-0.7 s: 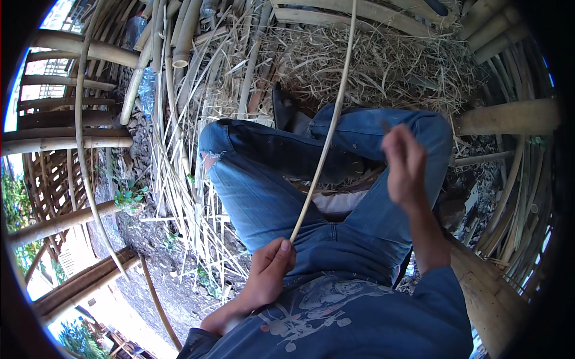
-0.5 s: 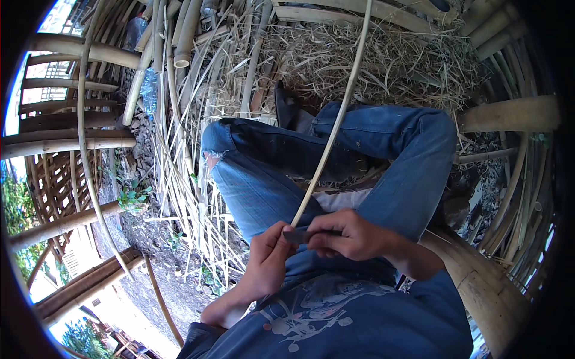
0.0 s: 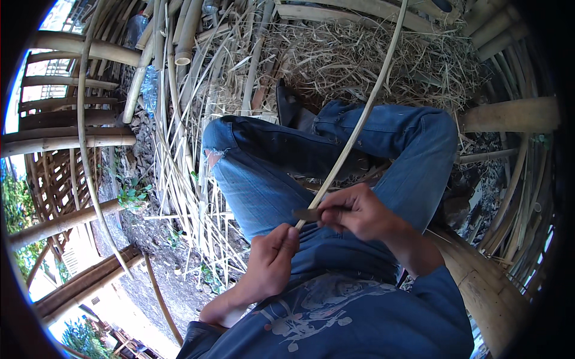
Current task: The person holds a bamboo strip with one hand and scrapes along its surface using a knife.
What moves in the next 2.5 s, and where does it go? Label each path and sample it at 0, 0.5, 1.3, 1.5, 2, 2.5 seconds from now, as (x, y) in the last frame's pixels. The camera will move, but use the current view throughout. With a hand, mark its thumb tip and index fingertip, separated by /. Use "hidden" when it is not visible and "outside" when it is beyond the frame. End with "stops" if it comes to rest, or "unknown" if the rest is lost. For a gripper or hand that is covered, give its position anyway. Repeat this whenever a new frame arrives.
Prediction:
long thin bamboo strip: (366, 115) (376, 119) (366, 117) (365, 116) (364, 114) (380, 119)
small dark knife: (316, 214) (351, 174) (328, 213) (342, 184) (334, 192) (346, 192)
left hand: (294, 230)/(298, 249) (300, 241)/(298, 262) (300, 235)/(298, 259) unknown
right hand: (319, 218)/(312, 221) (353, 178)/(349, 187) (331, 212)/(329, 218) (347, 188)/(343, 194) (341, 197)/(335, 200) (352, 189)/(348, 194)

